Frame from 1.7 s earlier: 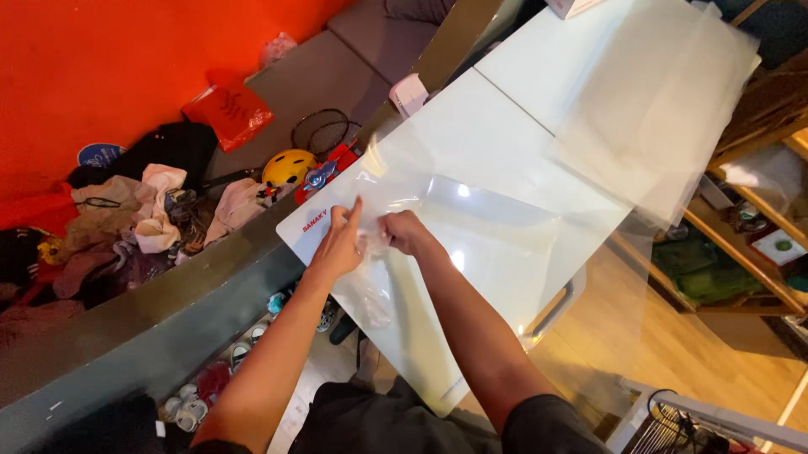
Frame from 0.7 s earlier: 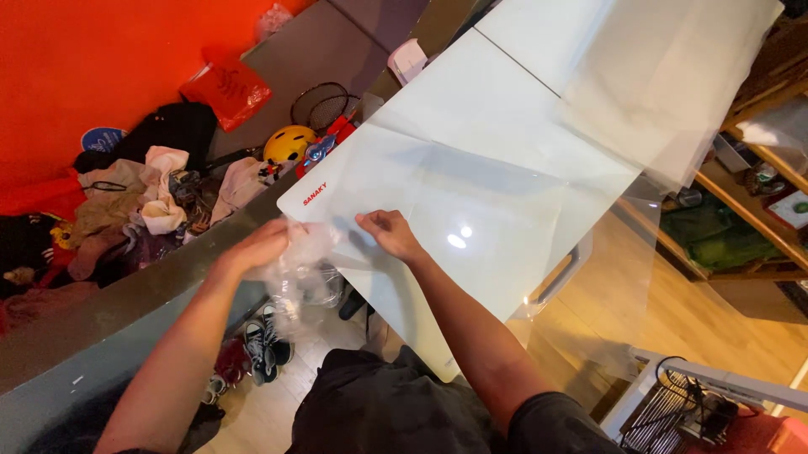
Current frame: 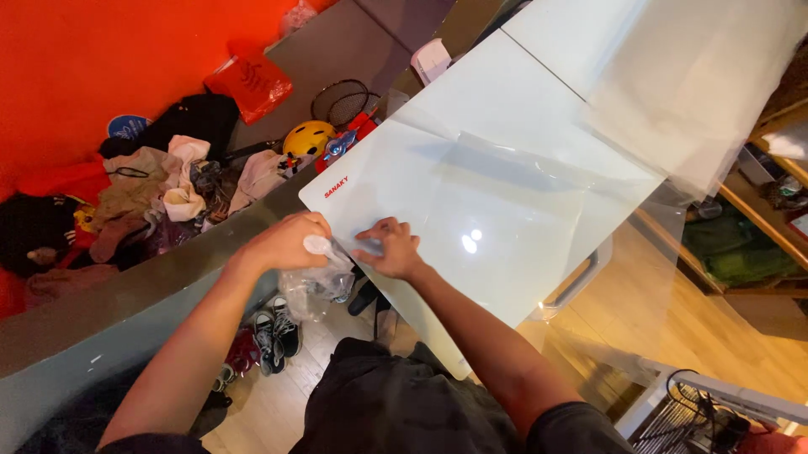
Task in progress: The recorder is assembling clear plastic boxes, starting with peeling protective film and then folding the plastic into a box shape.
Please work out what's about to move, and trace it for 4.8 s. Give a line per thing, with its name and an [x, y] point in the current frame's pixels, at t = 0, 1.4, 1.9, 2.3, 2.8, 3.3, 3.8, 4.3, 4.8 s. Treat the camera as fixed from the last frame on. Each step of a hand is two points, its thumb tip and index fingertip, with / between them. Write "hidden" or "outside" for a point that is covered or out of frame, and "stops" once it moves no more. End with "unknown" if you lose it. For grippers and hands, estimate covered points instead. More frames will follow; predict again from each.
clear plastic box sheet: [505, 233] [506, 223] [506, 223] [509, 235] [510, 232] [500, 228] [498, 228] [501, 209] [495, 198]
crumpled thin protective film: [316, 275] [332, 192] [360, 198] [290, 205] [338, 257] [384, 308] [415, 264] [392, 204] [392, 200]
left hand: [323, 261]/[324, 247] [327, 185]/[330, 187] [378, 176]/[392, 178] [275, 185]/[291, 197] [341, 208]/[353, 219] [402, 327]/[410, 321] [437, 276]/[438, 274] [417, 208]/[419, 210] [419, 200]/[421, 199]
right hand: [355, 259]/[360, 242] [331, 212]/[344, 174] [381, 185]/[357, 185] [365, 344]/[384, 319] [447, 300]/[441, 284] [444, 334]/[439, 301] [444, 276]/[443, 280] [436, 217]/[431, 210] [432, 192]/[429, 205]

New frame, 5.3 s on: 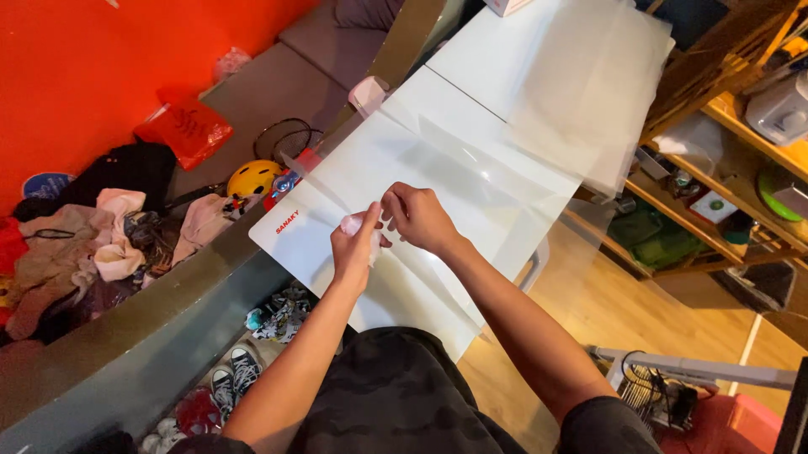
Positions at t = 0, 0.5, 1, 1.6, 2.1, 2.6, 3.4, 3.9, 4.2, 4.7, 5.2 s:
clear plastic box sheet: [442, 202] [444, 220] [443, 233] [445, 229] [441, 234] [453, 221] [442, 195] [491, 158] [484, 168] [473, 148] [435, 166]
crumpled thin protective film: [353, 227] [359, 230] [368, 218] [369, 216] [370, 217] [377, 228] [413, 194] [431, 148] [444, 115] [435, 68] [422, 71]
left hand: [375, 208]/[377, 214] [380, 218]/[384, 220] [387, 202]/[393, 201] [384, 201]/[387, 202] [382, 203]/[386, 204] [367, 188]/[373, 202] [418, 177]/[422, 168] [462, 112]/[451, 137] [466, 93]/[453, 126] [453, 75]/[444, 55] [425, 63]/[428, 52]
right hand: [389, 196]/[387, 210] [403, 193]/[401, 202] [400, 202]/[402, 209] [405, 214]/[403, 207] [403, 213]/[400, 209] [486, 162]/[483, 147] [493, 140]/[555, 73] [499, 121]/[512, 58] [479, 97]/[480, 47] [481, 64]/[489, 56] [479, 65]/[498, 78]

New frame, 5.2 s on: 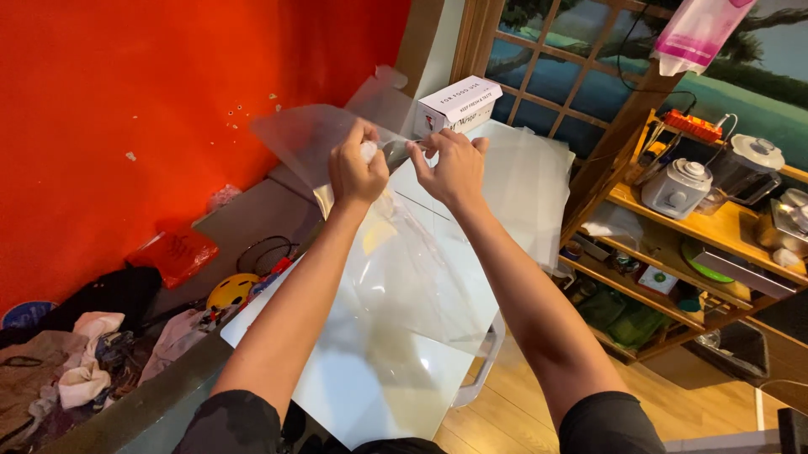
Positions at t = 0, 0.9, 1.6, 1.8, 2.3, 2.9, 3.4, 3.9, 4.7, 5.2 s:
clear plastic box sheet: [391, 227] [378, 242] [411, 268] [416, 270] [405, 226] [417, 237] [438, 231] [411, 189] [358, 243] [377, 229]
crumpled thin protective film: [369, 151] [354, 147] [354, 172] [353, 173] [353, 193] [333, 206] [347, 194] [367, 160] [368, 225] [324, 188]
left hand: [371, 147]/[371, 139] [355, 119]/[348, 118] [332, 134]/[343, 128] [361, 170]/[352, 158] [342, 162]/[314, 154] [339, 204]/[306, 209] [331, 191]/[334, 188] [339, 153]/[353, 161] [385, 233]/[376, 242] [335, 197]/[330, 193]
right hand: [410, 147]/[426, 156] [384, 153]/[397, 164] [431, 148]/[440, 163] [446, 147]/[454, 165] [451, 152]/[456, 168] [516, 161]/[507, 177] [552, 176]/[537, 194] [513, 206]/[510, 222] [403, 205]/[431, 204] [417, 187]/[436, 173]

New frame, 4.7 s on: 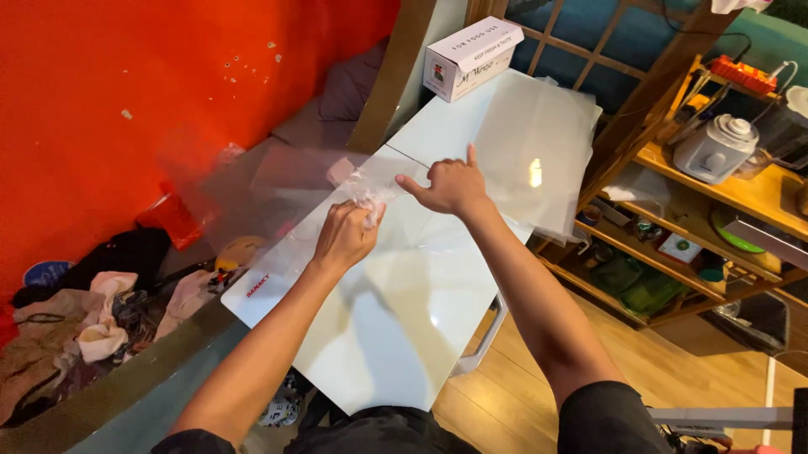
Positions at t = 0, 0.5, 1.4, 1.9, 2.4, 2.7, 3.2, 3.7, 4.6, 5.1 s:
clear plastic box sheet: [353, 221] [371, 207] [381, 214] [394, 203] [404, 194] [395, 207] [396, 213] [392, 223] [402, 226] [410, 217]
crumpled thin protective film: [362, 202] [314, 163] [277, 155] [276, 152] [335, 131] [320, 130] [317, 136] [324, 162] [261, 230] [241, 246]
left hand: [381, 211]/[372, 220] [326, 173]/[320, 169] [298, 178]/[262, 163] [277, 158]/[278, 161] [364, 143]/[332, 119] [369, 149]/[319, 123] [309, 144]/[298, 129] [322, 158]/[293, 137] [274, 245]/[222, 226] [234, 241]/[234, 240]
right hand: [400, 179]/[431, 177] [414, 161]/[435, 145] [465, 154]/[482, 155] [481, 163]/[507, 152] [394, 153]/[391, 126] [392, 158]/[397, 145] [396, 158]/[399, 146] [403, 159]/[410, 146] [479, 110]/[489, 97] [498, 93]/[511, 85]

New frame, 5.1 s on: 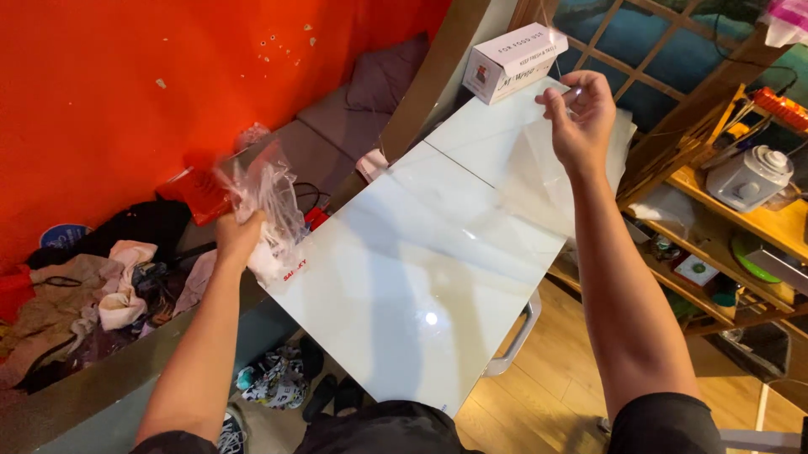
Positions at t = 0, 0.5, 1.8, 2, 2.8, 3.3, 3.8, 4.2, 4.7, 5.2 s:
clear plastic box sheet: [448, 202] [409, 235] [441, 185] [441, 185] [441, 185] [441, 185] [441, 185] [441, 185] [392, 184] [359, 140]
crumpled thin protective film: [268, 221] [191, 187] [468, 208] [507, 219] hidden hidden hidden hidden hidden hidden
left hand: [262, 215]/[261, 215] [187, 194]/[142, 182] [468, 184]/[476, 192] [499, 195]/[512, 196] [465, 316]/[456, 305] [332, 242]/[344, 237] [332, 228]/[336, 224] [373, 275]/[376, 253] [394, 264]/[396, 264] [401, 220]/[401, 218]
right hand: [547, 89]/[561, 82] [358, 282]/[359, 276] [472, 204]/[486, 194] [528, 211]/[510, 222] [466, 324]/[442, 312] [650, 292]/[609, 294] [490, 351]/[487, 350] [502, 335]/[527, 347] [493, 245]/[493, 237] [456, 168]/[461, 148]

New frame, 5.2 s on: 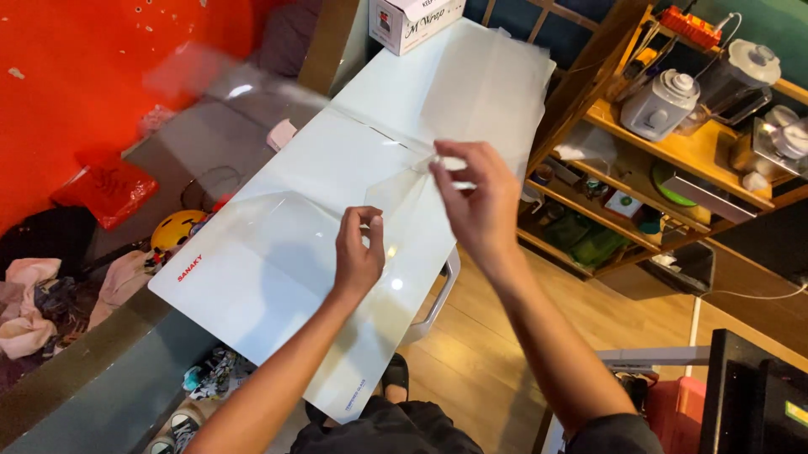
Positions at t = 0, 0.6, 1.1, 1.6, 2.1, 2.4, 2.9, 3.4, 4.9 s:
clear plastic box sheet: [322, 183] [319, 200] [305, 202] [308, 200] [311, 194] [310, 198] [303, 203] [320, 202] [374, 190]
left hand: [380, 219]/[379, 216] [396, 221]/[393, 214] [397, 219]/[395, 212] [391, 222]/[398, 208] [383, 226]/[392, 209] [380, 225]/[388, 207] [375, 233]/[372, 230] [382, 230]/[381, 230] [387, 254]/[387, 245]
right hand: [433, 165]/[436, 143] [416, 213]/[420, 187] [399, 216]/[415, 181] [399, 213]/[413, 180] [392, 218]/[406, 196] [386, 228]/[398, 205] [391, 236]/[381, 234] [391, 234]/[388, 239] [407, 274]/[413, 263]

